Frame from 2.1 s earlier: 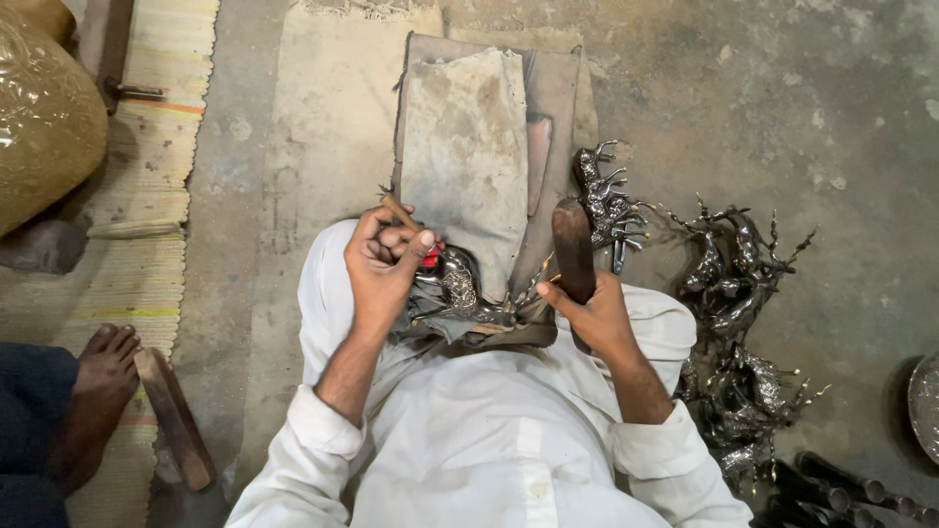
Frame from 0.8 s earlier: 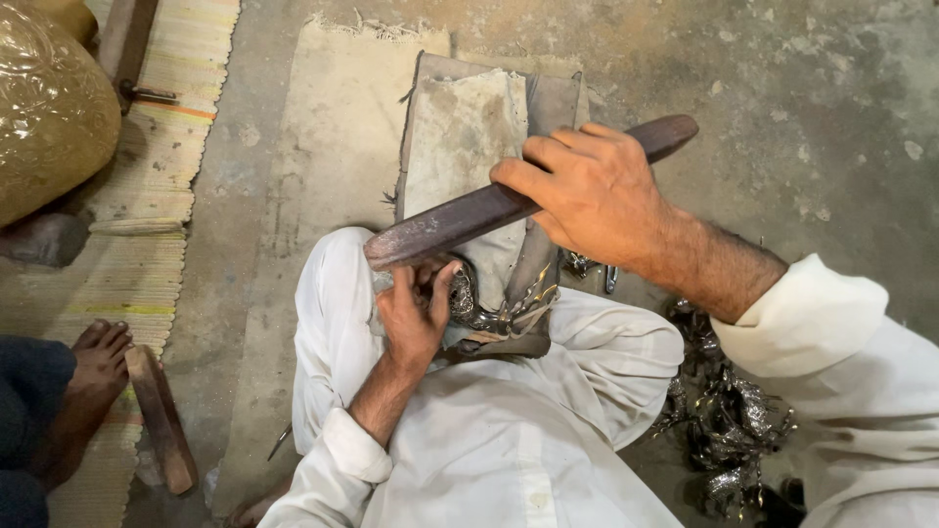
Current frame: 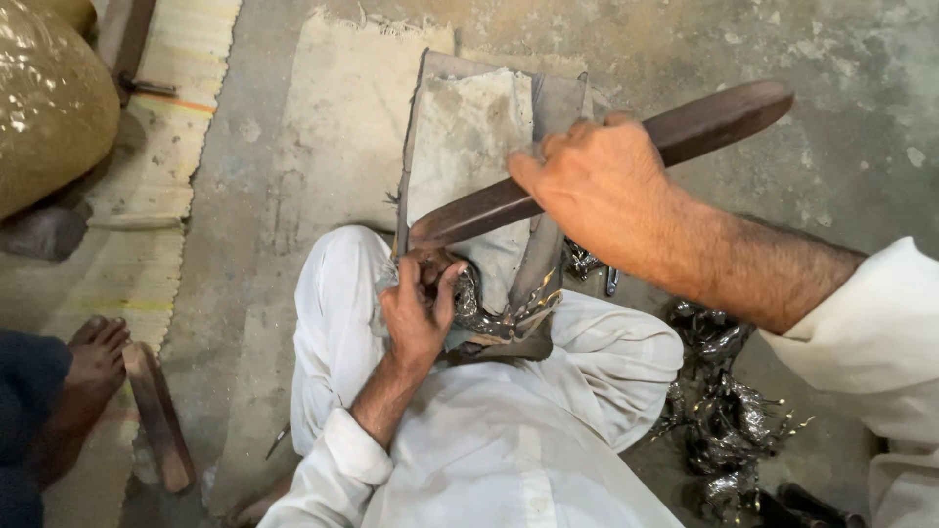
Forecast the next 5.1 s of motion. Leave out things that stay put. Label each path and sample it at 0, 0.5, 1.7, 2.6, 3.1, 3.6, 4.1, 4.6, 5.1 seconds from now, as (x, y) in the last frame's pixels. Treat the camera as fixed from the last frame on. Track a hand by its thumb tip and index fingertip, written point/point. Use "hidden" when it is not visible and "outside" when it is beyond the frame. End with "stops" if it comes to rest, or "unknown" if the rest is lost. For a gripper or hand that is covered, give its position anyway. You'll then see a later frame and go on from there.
long dark wooden mallet stick: (602, 164) (601, 165) (577, 152) (596, 179) (607, 168) (572, 184) (623, 172) (591, 167) (627, 169)
left hand: (457, 263)/(432, 259) (459, 267)/(439, 255) (457, 265)/(433, 251) (462, 272)/(445, 263) (464, 270)/(445, 268) (465, 270)/(444, 261) (468, 267)/(451, 268) (461, 271)/(441, 259) (439, 268)/(414, 258)
right hand: (557, 187)/(544, 166) (559, 180)/(543, 162) (550, 170)/(518, 151) (560, 196)/(539, 181) (557, 193)/(539, 173) (571, 208)/(543, 168) (581, 193)/(557, 164) (540, 190)/(529, 181) (569, 195)/(556, 176)

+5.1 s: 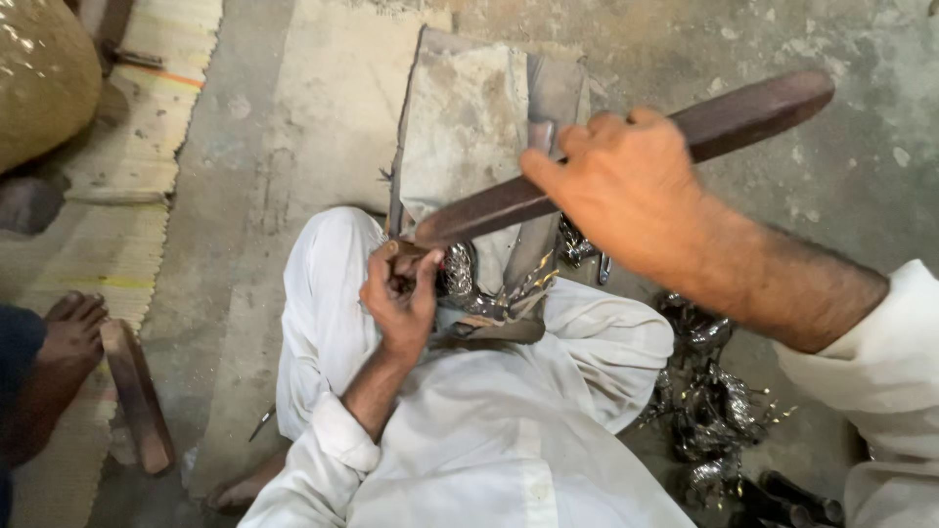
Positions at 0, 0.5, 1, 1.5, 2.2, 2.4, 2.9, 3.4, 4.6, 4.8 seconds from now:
long dark wooden mallet stick: (624, 158) (618, 183) (624, 197) (646, 190) (646, 190) (608, 178) (655, 173) (568, 269) (580, 252) (572, 264)
small chisel with tan handle: (411, 254) hidden hidden hidden hidden (439, 251) (403, 238) (377, 215) (464, 213) (479, 223)
left hand: (432, 254)/(408, 243) (457, 257)/(447, 242) (453, 258)/(442, 235) (459, 253)/(442, 237) (458, 250)/(442, 237) (455, 249)/(433, 237) (424, 239)/(404, 235) (399, 212)/(373, 202) (464, 229)/(467, 193) (479, 242)/(491, 206)
right hand: (564, 183)/(552, 163) (596, 205)/(572, 179) (596, 207)/(578, 184) (601, 198)/(589, 183) (611, 195)/(594, 180) (611, 194)/(589, 154) (613, 199)/(592, 175) (530, 287)/(539, 283) (566, 263)/(558, 246) (552, 287)/(550, 260)

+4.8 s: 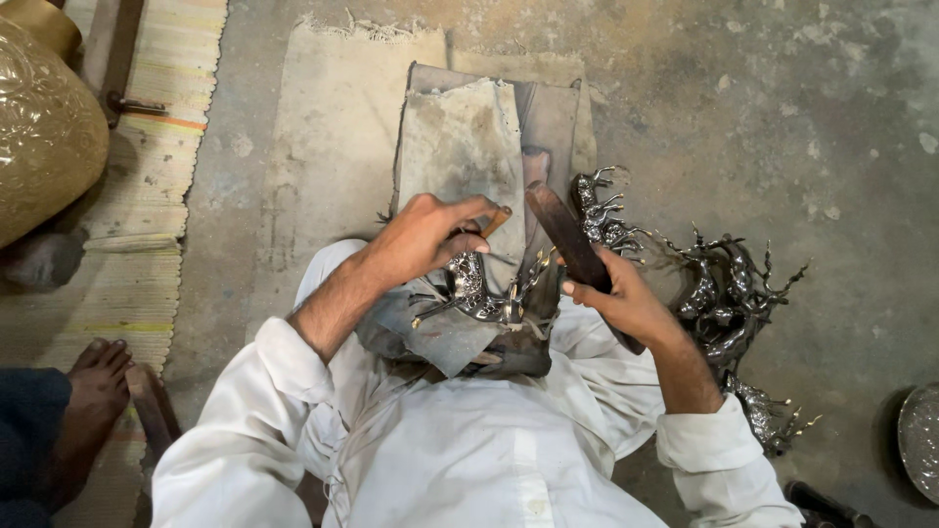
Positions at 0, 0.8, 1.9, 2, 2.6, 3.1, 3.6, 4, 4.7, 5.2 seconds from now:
long dark wooden mallet stick: (584, 265) (609, 248) (616, 267) (609, 271) (625, 212) (607, 237) (622, 230) (637, 229) (588, 214) (554, 144)
small chisel with tan handle: (489, 230) (491, 229) (486, 224) (484, 221) (489, 228) (494, 227) (499, 230) (499, 227) (462, 213) (458, 210)
left hand: (489, 249)/(499, 212) (492, 243)/(501, 212) (489, 238)/(502, 205) (482, 240)/(489, 199) (486, 245)/(495, 213) (489, 246)/(501, 213) (494, 248)/(508, 213) (486, 245)/(505, 212) (473, 229)/(456, 203) (471, 224)/(453, 193)
right hand: (565, 290)/(562, 262) (608, 264)/(610, 220) (608, 282)/(607, 240) (597, 290)/(602, 256) (593, 233)/(611, 214) (606, 254)/(606, 213) (603, 250)/(624, 227) (618, 239)/(638, 217) (577, 241)/(584, 210) (552, 161)/(537, 133)

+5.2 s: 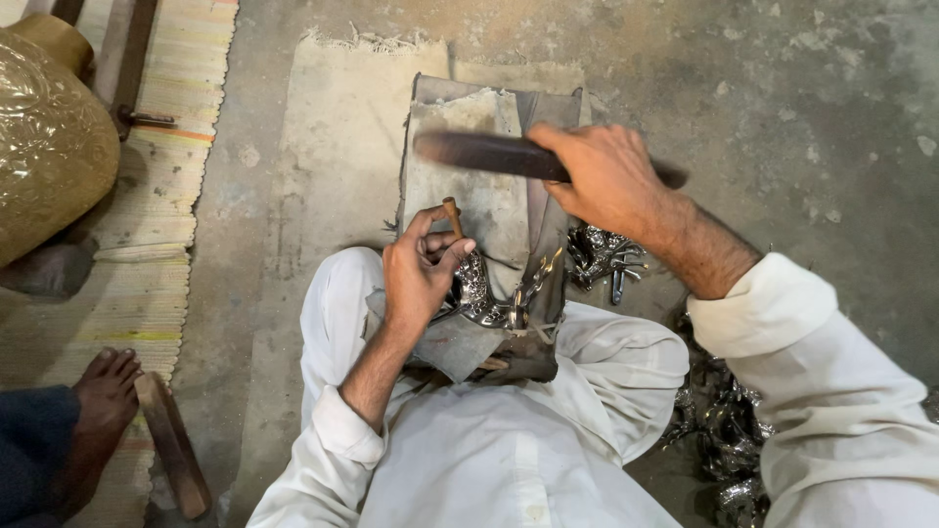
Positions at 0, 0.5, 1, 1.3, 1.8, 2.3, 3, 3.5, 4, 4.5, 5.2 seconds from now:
long dark wooden mallet stick: (549, 160) (589, 157) (587, 155) (550, 144) (588, 172) (585, 180) (604, 176) (611, 175) (605, 173) (601, 168) (632, 184)
small chisel with tan handle: (456, 227) (461, 229) (462, 230) (465, 229) (471, 244) (458, 249) (472, 241) (475, 242) (475, 239) (474, 242) (466, 238)
left hand: (470, 241)/(451, 211) (475, 244)/(455, 212) (477, 247)/(458, 213) (477, 247)/(458, 214) (483, 254)/(462, 224) (471, 260)/(452, 232) (483, 253)/(461, 224) (489, 258)/(470, 222) (485, 258)/(468, 222) (482, 258)/(467, 220) (478, 255)/(465, 229)
right hand: (547, 176)/(531, 150) (575, 168)/(543, 144) (574, 161)/(554, 146) (567, 171)/(554, 143) (576, 185)/(546, 164) (585, 201)/(570, 177) (603, 197)/(567, 167) (605, 196)/(575, 162) (603, 190)/(580, 162) (601, 189)/(587, 161) (600, 197)/(581, 191)

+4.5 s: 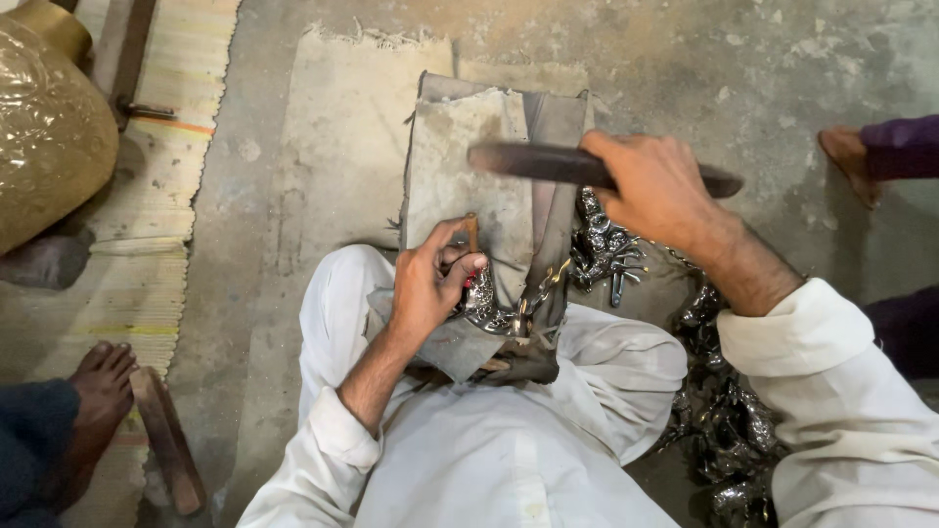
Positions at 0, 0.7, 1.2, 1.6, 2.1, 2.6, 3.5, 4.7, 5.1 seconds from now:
long dark wooden mallet stick: (602, 170) (633, 187) (595, 268) (590, 282) (613, 269) (635, 252) (651, 245) (600, 274) (598, 275)
small chisel with tan handle: (474, 242) (466, 238) (477, 233) (501, 258) stops
left hand: (482, 258)/(467, 220) (477, 255)/(464, 228) (484, 259)/(488, 225) (492, 281)/(511, 241) (495, 282)/(513, 245) stops
right hand: (601, 192)/(588, 163) (600, 199)/(582, 193) (583, 303)/(586, 282) (579, 316)/(580, 290) (613, 288)/(611, 249) (613, 269)/(632, 246) (621, 261)/(639, 241) (587, 291)/(602, 266) (586, 294)/(603, 269)

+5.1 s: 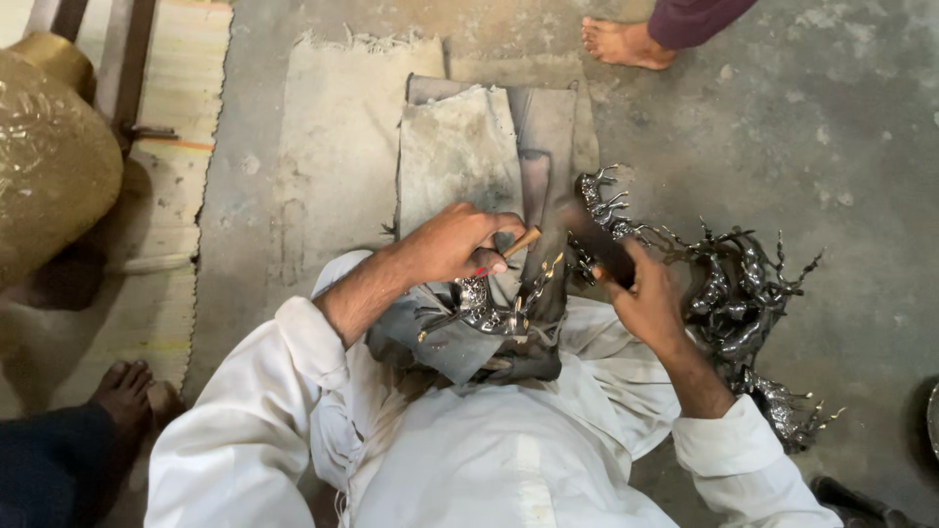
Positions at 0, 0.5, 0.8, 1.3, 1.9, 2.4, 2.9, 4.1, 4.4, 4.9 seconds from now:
long dark wooden mallet stick: (610, 257) (640, 247) (654, 240) (596, 291) (588, 295) (608, 292) (610, 296) (616, 284) (611, 288) (629, 286)
small chisel with tan handle: (516, 246) (516, 250) (515, 251) (468, 255) (516, 269) stops
left hand: (503, 273)/(521, 235) (496, 274)/(523, 236) (503, 271)/(522, 237) (477, 275)/(468, 238) (509, 289)/(523, 252) (502, 294)/(514, 261) (511, 297)/(521, 265) (501, 292)/(519, 250) (503, 294)/(519, 256) (501, 295)/(518, 259)
right hand: (599, 276)/(616, 251) (605, 260)/(623, 246) (616, 259)/(633, 247) (576, 316)/(581, 298) (567, 319)/(572, 299) (597, 301)/(605, 272) (603, 312)/(612, 281) (593, 295)/(611, 275) (599, 302)/(616, 283) (597, 297)/(612, 285)

